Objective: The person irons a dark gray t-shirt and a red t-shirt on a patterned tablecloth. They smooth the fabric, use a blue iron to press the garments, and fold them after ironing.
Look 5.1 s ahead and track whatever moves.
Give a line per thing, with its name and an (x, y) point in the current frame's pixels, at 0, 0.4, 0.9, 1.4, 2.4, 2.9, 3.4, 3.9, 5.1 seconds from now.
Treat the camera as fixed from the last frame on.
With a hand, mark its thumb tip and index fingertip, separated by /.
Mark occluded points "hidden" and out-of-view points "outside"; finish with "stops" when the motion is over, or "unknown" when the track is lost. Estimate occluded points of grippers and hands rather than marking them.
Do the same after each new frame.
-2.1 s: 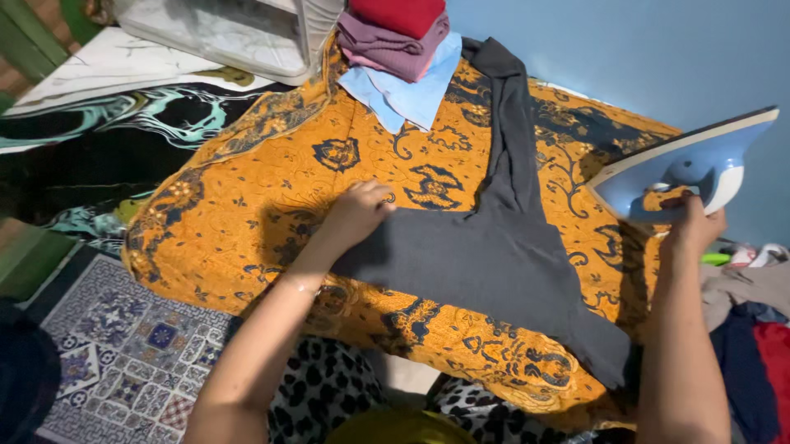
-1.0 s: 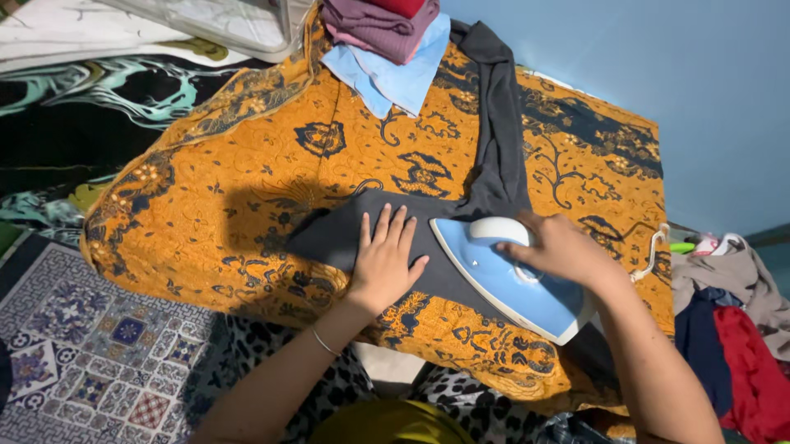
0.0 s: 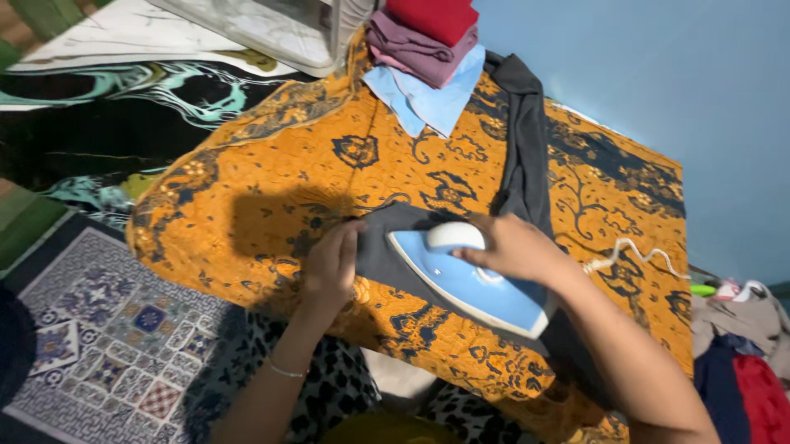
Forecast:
blue and white iron: (469, 274) (447, 259) (450, 267) (573, 336) (692, 245) (708, 248) stops
dark gray long-sleeved shirt: (407, 277) (387, 269) (533, 227) (487, 276) (491, 290) (519, 290) (504, 285) (503, 283) (481, 277)
left hand: (353, 234)/(361, 225) (331, 248)/(326, 224) (397, 256)/(391, 225) (430, 280)/(417, 239) (537, 146)/(542, 145) (621, 117)/(625, 108) (436, 323)/(451, 307) outside (316, 214)/(323, 211)
right hand: (455, 258)/(465, 236) (436, 246)/(444, 222) (437, 246)/(455, 216) (569, 302)/(592, 286) (706, 272)/(732, 264) (744, 292)/(779, 288) (504, 266)/(507, 243) (505, 277)/(512, 250) (548, 299)/(541, 304)

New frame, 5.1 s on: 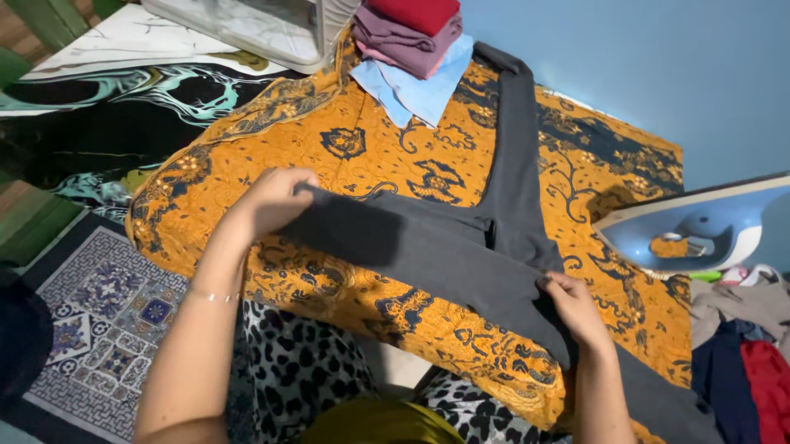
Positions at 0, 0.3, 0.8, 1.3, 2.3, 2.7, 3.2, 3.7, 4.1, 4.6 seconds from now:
dark gray long-sleeved shirt: (469, 259) (468, 259) (472, 261) (513, 332) (529, 283) (511, 272) (507, 273) (504, 268) (488, 261) (497, 255)
left hand: (306, 198)/(313, 195) (329, 187)/(333, 174) (364, 175)/(365, 157) (671, 357)/(750, 334) (757, 283)/outside (644, 115)/(677, 94) unknown
right hand: (541, 283)/(534, 288) (555, 273)/(556, 281) (532, 287)/(530, 273) (538, 326)/(525, 299) (558, 349)/(539, 329) (565, 308)/(558, 315) (568, 295)/(558, 286) (543, 278)/(547, 283) (538, 270)/(546, 272) (560, 277)/(556, 276)

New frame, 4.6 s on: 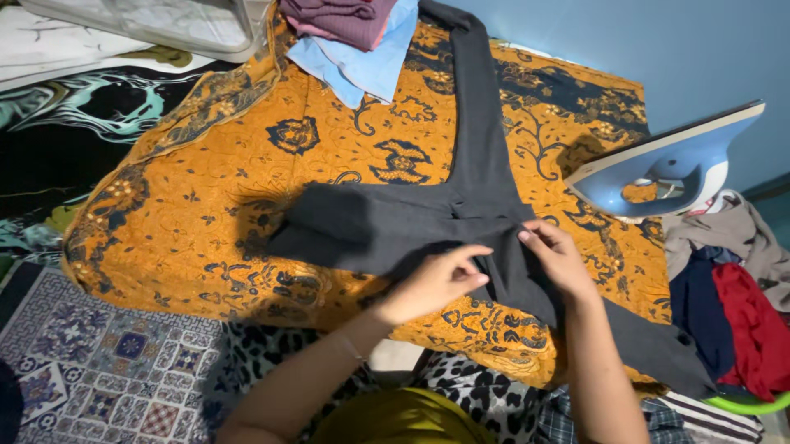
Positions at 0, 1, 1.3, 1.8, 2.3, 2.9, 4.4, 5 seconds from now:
dark gray long-sleeved shirt: (457, 228) (454, 241) (458, 248) (471, 245) (450, 255) (477, 255) (433, 230) (440, 248)
left hand: (484, 281)/(487, 259) (415, 160)/(412, 152) (540, 88)/(544, 70) (591, 95)/(589, 83) (610, 133)/(602, 125) (460, 249)/(463, 244) (331, 189)/(336, 168) (467, 84)/(464, 71)
right hand: (522, 238)/(518, 237) (506, 236)/(505, 233) (515, 215)/(527, 200) (508, 254)/(507, 241) (460, 249)/(455, 232) (481, 238)/(479, 224) (495, 175)/(501, 157) (616, 206)/(621, 204)

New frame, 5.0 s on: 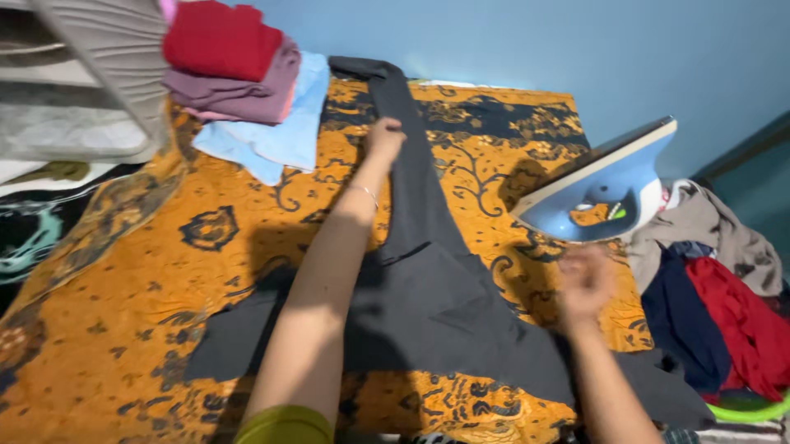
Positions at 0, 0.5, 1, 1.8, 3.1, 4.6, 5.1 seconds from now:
dark gray long-sleeved shirt: (413, 308) (401, 319) (403, 323) (387, 360) (374, 336) (336, 338) (404, 323)
left hand: (404, 138)/(398, 125) (411, 53)/(408, 29) (501, 118)/(490, 61) outside (246, 424)/(132, 295) (203, 345)/(115, 312) (411, 405)/(406, 335)
right hand: (569, 251)/(573, 248) (445, 349)/(424, 301) (439, 351)/(423, 302) (452, 389)/(431, 331) (467, 331)/(461, 325) (362, 370)/(355, 317) (613, 245)/(684, 227)

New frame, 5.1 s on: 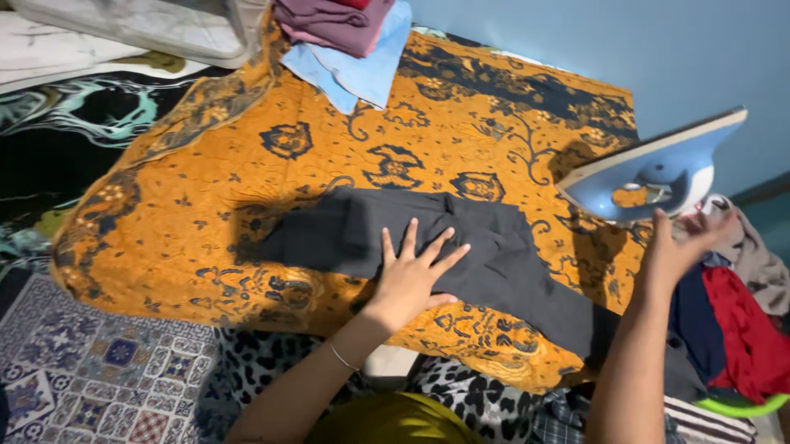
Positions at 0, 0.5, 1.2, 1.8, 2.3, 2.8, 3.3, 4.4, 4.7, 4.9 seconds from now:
blue and white iron: (648, 173) (641, 157) (655, 188) (481, 239) (502, 252) (412, 224) (372, 240) (675, 149) (776, 171) outside
dark gray long-sleeved shirt: (463, 241) (487, 244) (478, 260) (412, 253) (419, 238) (360, 247) (415, 279) (453, 238) (442, 247) (442, 250)
left hand: (455, 308)/(464, 249) (485, 273)/(485, 241) (529, 226)/(519, 219) (462, 339)/(464, 312) (404, 243)/(380, 207) (286, 236)/(280, 221) (312, 251)/(307, 233) (592, 372)/(621, 321) (674, 363)/(696, 333) (706, 357)/(703, 343)
right hand: (657, 218)/(729, 211) (671, 176)/(670, 175) (690, 210)/(685, 199) (495, 232)/(501, 205) (488, 215)/(521, 199) (422, 210)/(437, 183) (367, 240)/(369, 208) (689, 176)/(694, 170) outside outside

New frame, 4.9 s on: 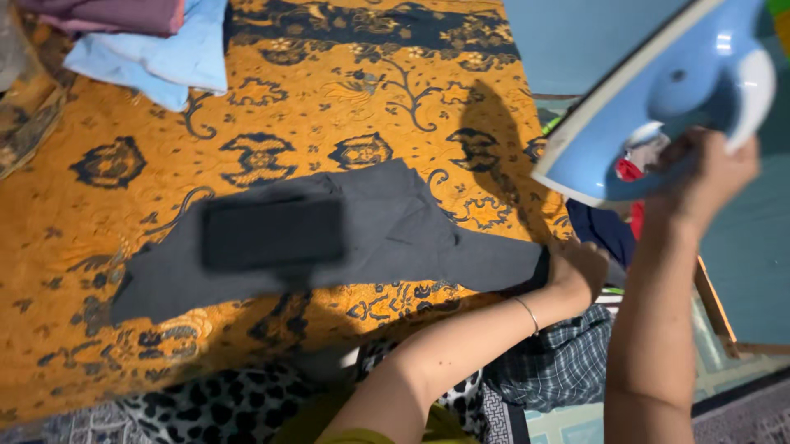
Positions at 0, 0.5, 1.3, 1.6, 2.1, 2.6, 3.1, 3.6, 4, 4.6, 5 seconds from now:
blue and white iron: (660, 101) (645, 127) (365, 274) (358, 261) (287, 247) (447, 135) (493, 124) (479, 128) stops
dark gray long-sleeved shirt: (346, 241) (322, 244) (260, 258) (251, 262) (239, 279) (267, 253) (297, 247) (274, 258) (283, 314) (278, 293) (250, 280)
left hand: (598, 268)/(594, 255) (303, 199)/(270, 172) (210, 262)/(191, 234) (197, 246)/(192, 237) (179, 265)/(178, 247) (302, 285)/(288, 260) (401, 287)/(386, 240) (377, 285)/(359, 242) (293, 389)/(308, 353) (231, 324)/(219, 305) (186, 310)/(145, 310)
right hand: (697, 133)/(703, 127) (697, 130)/(696, 120) (383, 258)/(368, 224) (368, 247)/(365, 211) (275, 229)/(272, 200) (482, 139)/(479, 118) (506, 150)/(525, 133) (445, 234)/(466, 199) (381, 356)/(355, 345) (307, 265)/(307, 258) (273, 241)/(282, 241)

